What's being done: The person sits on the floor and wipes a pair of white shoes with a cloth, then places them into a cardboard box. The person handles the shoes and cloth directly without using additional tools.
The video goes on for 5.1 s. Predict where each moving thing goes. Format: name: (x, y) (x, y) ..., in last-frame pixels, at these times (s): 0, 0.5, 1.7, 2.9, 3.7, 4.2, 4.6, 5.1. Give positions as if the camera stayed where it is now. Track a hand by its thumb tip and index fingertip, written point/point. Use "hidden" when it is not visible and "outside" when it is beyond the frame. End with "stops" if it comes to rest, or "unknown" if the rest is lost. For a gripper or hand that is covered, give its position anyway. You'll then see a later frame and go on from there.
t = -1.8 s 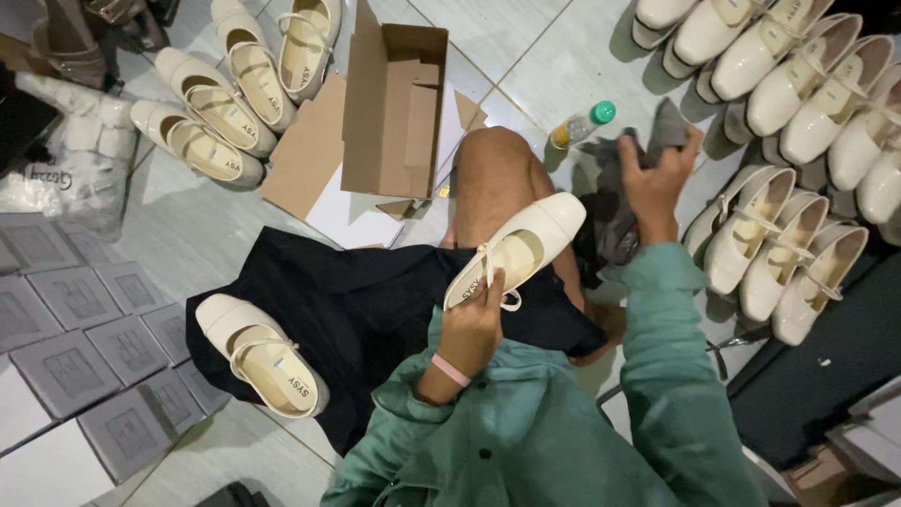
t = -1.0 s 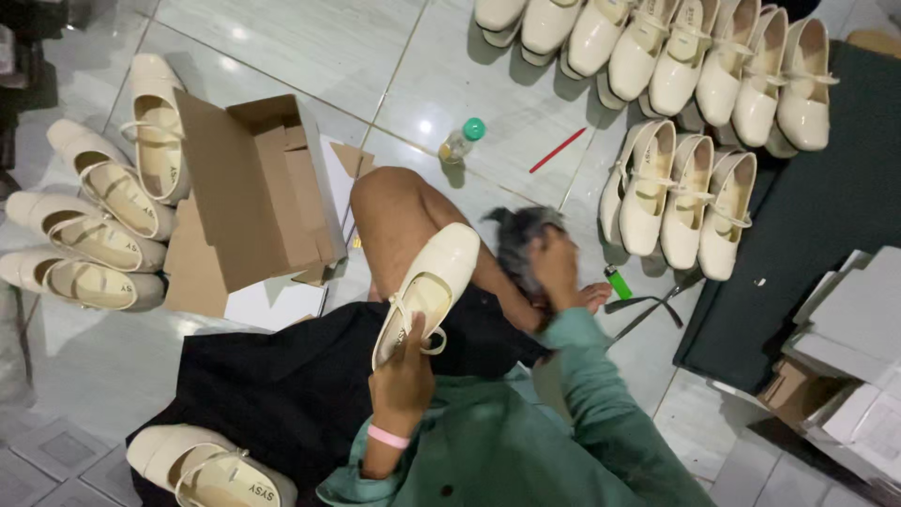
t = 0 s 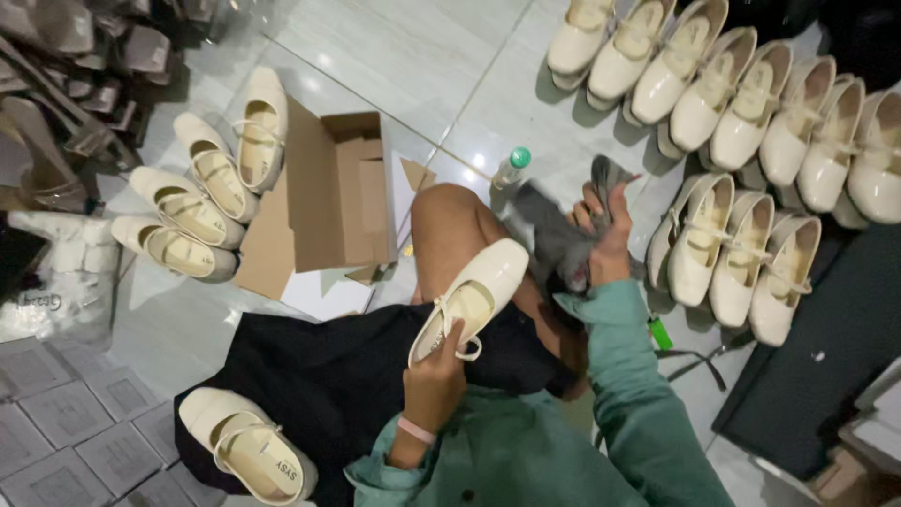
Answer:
cream Mary Jane shoe: (470, 303) (468, 293) (464, 289) (467, 289) (466, 283) (467, 283) (473, 279) (472, 275)
grey wiping cloth: (569, 228) (564, 210) (558, 192) (539, 266) (540, 261) (542, 263) (547, 261) (547, 255)
small clear bottle with green cap: (510, 169) (510, 169) (606, 156) (537, 156) stops
left hand: (455, 347)/(458, 318) (458, 342)/(457, 311) (459, 338)/(454, 309) (474, 331)/(471, 309) (474, 334)/(468, 309) (472, 335)/(467, 308) (476, 334)/(472, 309) (480, 331)/(472, 310)
right hand: (623, 186)/(598, 200) (530, 182)/(552, 174) (615, 158)/(597, 143) (491, 306)/(497, 297) (486, 303)/(500, 300) (481, 302)/(495, 297) (486, 298)/(500, 296) (483, 295)/(498, 294)

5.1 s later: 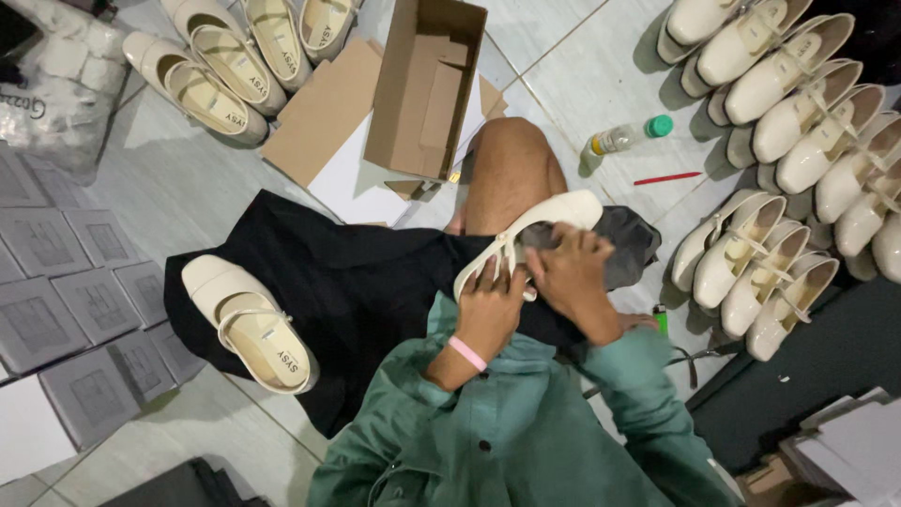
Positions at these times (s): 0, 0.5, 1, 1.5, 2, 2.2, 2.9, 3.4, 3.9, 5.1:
left hand: (516, 298)/(515, 275) (515, 296)/(515, 275) (515, 299)/(513, 270) (516, 298)/(512, 274) (514, 294)/(513, 266) (513, 296)/(513, 267) (517, 296)/(514, 271) (502, 286)/(504, 263) (517, 297)/(514, 266) (514, 298)/(512, 270)
right hand: (529, 263)/(541, 267) (529, 267)/(541, 267) (529, 268)/(541, 268) (526, 269)/(537, 267) (531, 267)/(540, 264) (524, 268)/(535, 266) (526, 262)/(538, 261) (628, 250)/(613, 233) (531, 280)/(540, 279) (523, 266)/(533, 263)

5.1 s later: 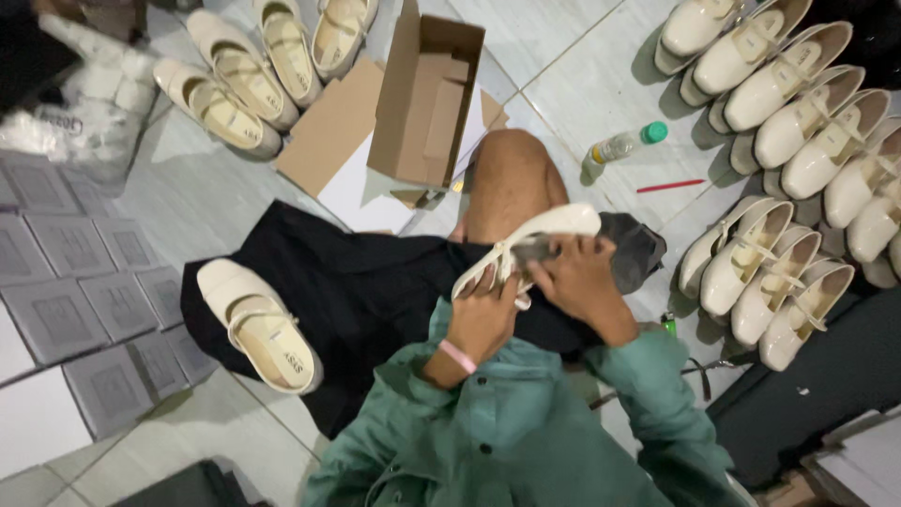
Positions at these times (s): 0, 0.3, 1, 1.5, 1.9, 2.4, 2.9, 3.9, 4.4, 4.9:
cream Mary Jane shoe: (259, 325) (259, 325) (259, 325) (259, 325) (259, 325) (259, 325) (259, 325) (264, 351) (252, 365) (262, 356)
grey wiping cloth: (614, 249) (613, 250) (609, 252) (608, 246) (611, 248) (603, 241) (634, 238) (656, 155) (633, 177) (609, 198)
small clear bottle with green cap: (626, 144) (626, 144) (626, 144) (626, 144) (626, 144) (626, 144) (626, 144) (608, 158) (610, 144) (613, 129)
left hand: (517, 302)/(515, 274) (515, 302)/(514, 272) (511, 294)/(508, 266) (511, 295)/(507, 265) (514, 292)/(512, 263) (517, 291)/(511, 261) (519, 291)/(519, 255) (268, 372)/(271, 352) (280, 363)/(250, 342) (314, 365)/(279, 342)
right hand: (525, 270)/(536, 267) (526, 266)/(538, 264) (537, 263)/(543, 268) (524, 265)/(538, 264) (523, 267)/(532, 259) (525, 263)/(536, 261) (703, 240)/(661, 209) (524, 181)/(586, 159) (481, 222)/(514, 188) (491, 227)/(514, 197)

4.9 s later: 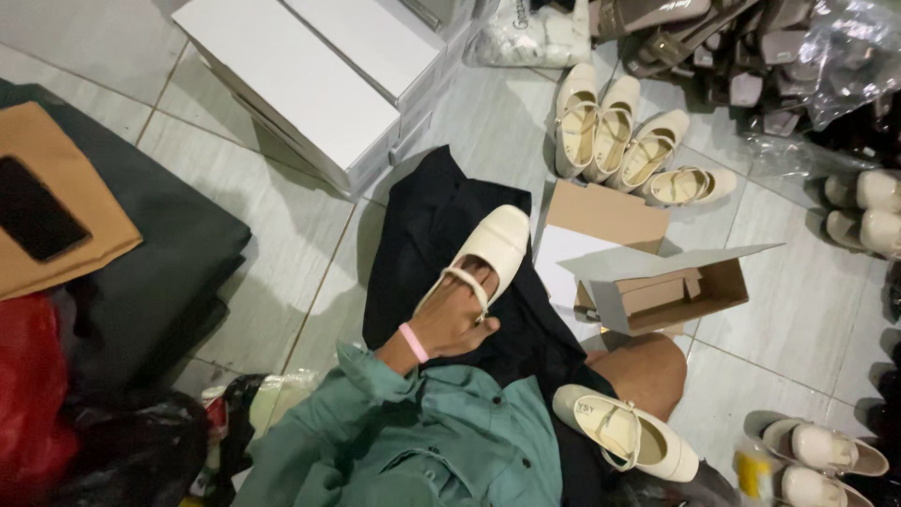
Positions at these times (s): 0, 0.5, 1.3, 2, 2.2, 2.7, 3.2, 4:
cream Mary Jane shoe: (476, 270) (479, 280) (487, 282) (493, 282) (490, 278) (493, 279) (491, 285) (488, 286)
grey wiping cloth: (693, 493) (739, 483) (635, 403) (619, 379) (623, 377) (624, 377) (620, 381) (616, 381)
small clear bottle with green cap: (755, 472) (720, 444) (738, 443) stops
left hand: (498, 323)/(492, 279) (484, 320)/(478, 285) (470, 327)/(466, 323) (469, 330)/(471, 318) (468, 330)/(469, 314) (468, 333)/(468, 325) (470, 332)/(469, 322) (466, 333)/(468, 318)
right hand: (604, 397)/(627, 401) (603, 401)/(621, 398) (532, 342)/(533, 327) (487, 309)/(496, 302) (486, 298)/(493, 296) (483, 303)/(489, 297) (486, 317)/(493, 315) (484, 315)/(491, 309)

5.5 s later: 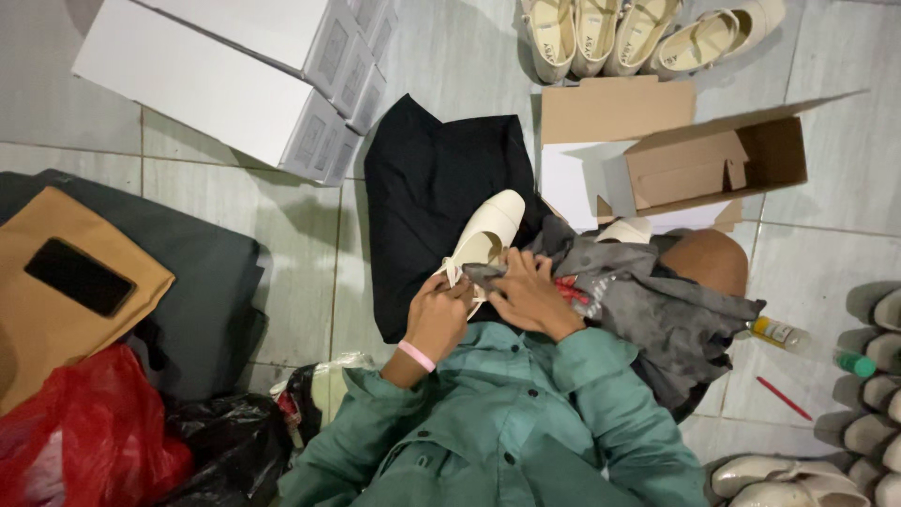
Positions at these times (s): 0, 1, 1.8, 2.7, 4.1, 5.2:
cream Mary Jane shoe: (479, 251) (509, 273) (694, 394) (688, 376) (667, 378) (667, 373)
grey wiping cloth: (648, 310) (688, 365) (775, 445) (741, 428) (750, 436) (746, 446)
small clear bottle with green cap: (809, 345) (809, 345) (862, 420) (843, 471) (825, 381) (825, 381)
left hand: (470, 305)/(474, 290) (502, 320)/(502, 311) (654, 435)/(666, 427) (636, 398)/(664, 388) (633, 413)/(658, 393) (618, 414)/(627, 416)
right hand: (489, 295)/(493, 284) (751, 408)/(740, 396) (810, 414)/(851, 442) (768, 438)/(822, 464) (650, 412)/(654, 408) (658, 393)/(655, 396)

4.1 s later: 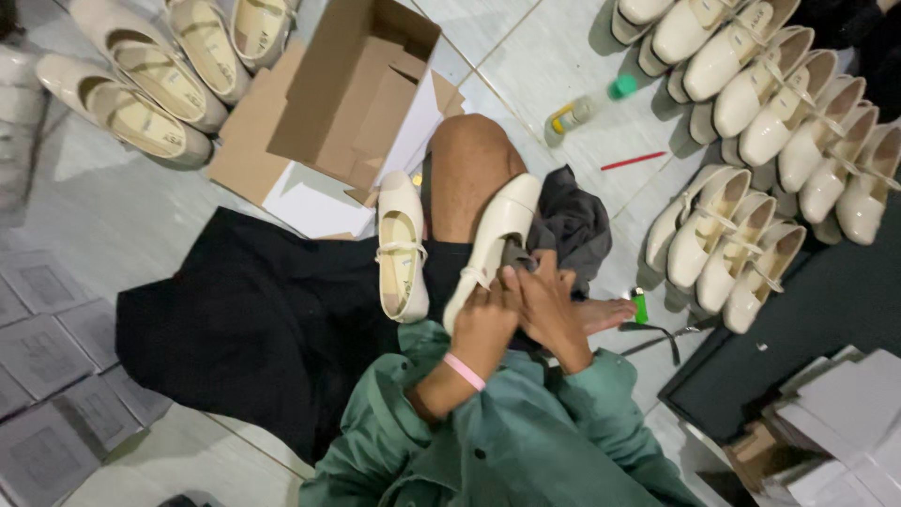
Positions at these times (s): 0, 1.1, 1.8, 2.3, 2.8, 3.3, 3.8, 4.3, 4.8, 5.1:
cream Mary Jane shoe: (493, 251) (491, 246) (494, 247) (495, 241) (504, 249) (507, 248) (507, 242) (506, 242) (453, 267) (256, 334)
grey wiping cloth: (569, 228) (578, 234) (572, 229) (583, 232) (586, 236) (585, 230) (590, 224) (589, 233) (575, 239) (563, 233)
left hand: (501, 300)/(499, 268) (495, 311)/(502, 304) (501, 301)/(502, 297) (501, 302)/(504, 299) (499, 305)/(512, 288) (513, 305)/(514, 295) (506, 303)/(510, 296) (506, 292)/(508, 281) (425, 302)/(425, 296) (278, 383)/(274, 376)
right hand: (508, 286)/(511, 276) (501, 266)/(508, 264) (509, 281)/(512, 274) (507, 261)/(511, 255) (592, 265)/(568, 248) (540, 296)/(544, 290) (539, 288)/(538, 284) (629, 231)/(608, 223) (615, 246)/(619, 232) (419, 243)/(409, 223)

